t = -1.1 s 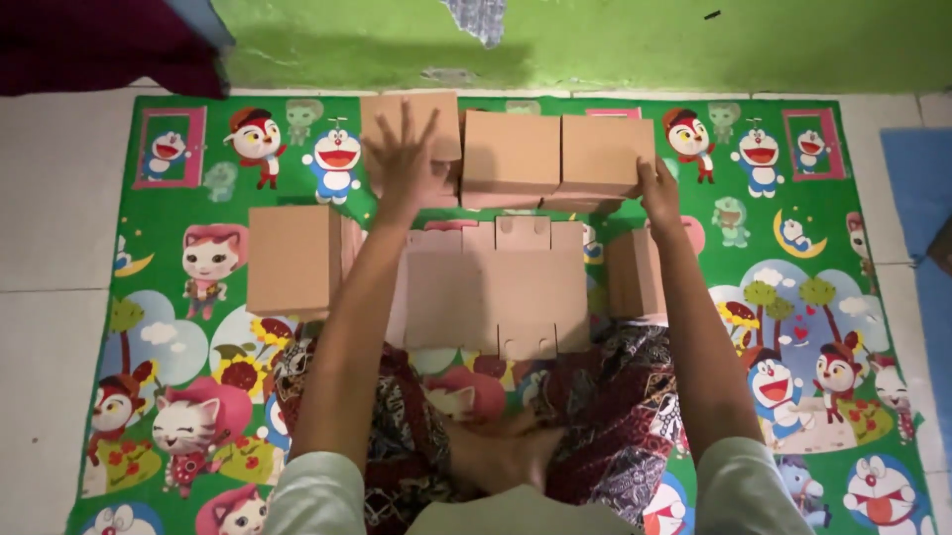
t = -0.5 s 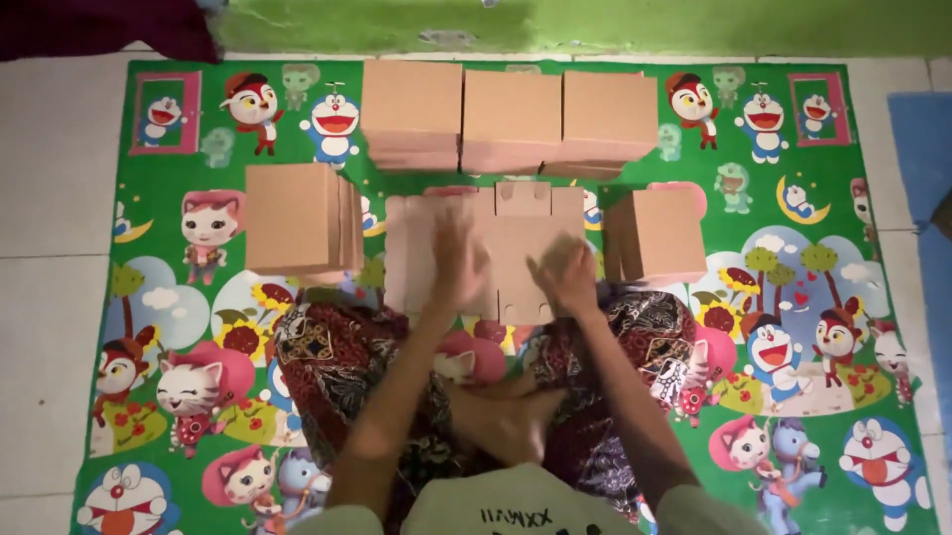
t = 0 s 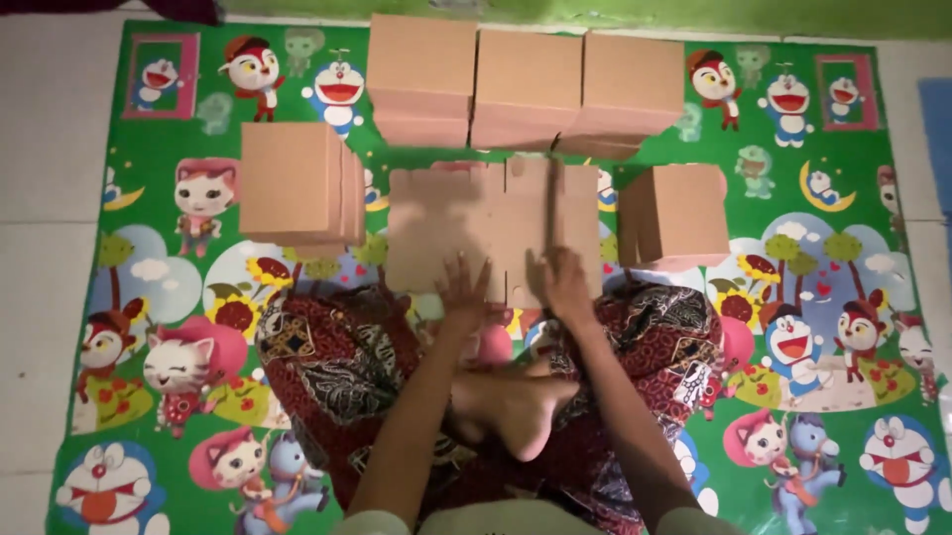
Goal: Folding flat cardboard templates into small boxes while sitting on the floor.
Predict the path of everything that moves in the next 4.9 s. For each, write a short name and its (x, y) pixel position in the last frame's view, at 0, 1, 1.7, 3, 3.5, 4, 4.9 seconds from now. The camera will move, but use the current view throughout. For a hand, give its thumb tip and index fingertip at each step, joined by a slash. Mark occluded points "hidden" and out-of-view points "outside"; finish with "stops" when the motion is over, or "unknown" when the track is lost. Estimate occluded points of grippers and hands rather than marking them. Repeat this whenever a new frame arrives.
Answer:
left hand: (509, 305)/(489, 258) (506, 313)/(485, 255) (510, 318)/(488, 260) (472, 263)/(469, 246) (476, 296)/(466, 266) (522, 288)/(524, 260) (521, 297)/(512, 277)
right hand: (539, 255)/(554, 248) (543, 214)/(560, 192) (534, 250)/(530, 224) (551, 247)/(561, 230) (556, 257)/(563, 265) (557, 251)/(560, 256) (558, 217)/(566, 223)

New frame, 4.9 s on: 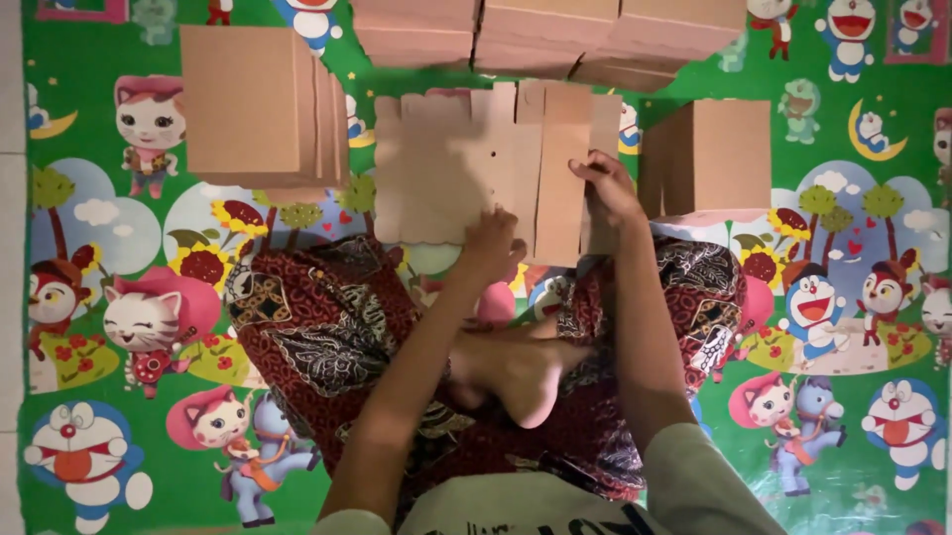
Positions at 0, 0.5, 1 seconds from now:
right hand: (572, 160)/(580, 167) (550, 165)/(564, 171) (559, 184)/(556, 182)

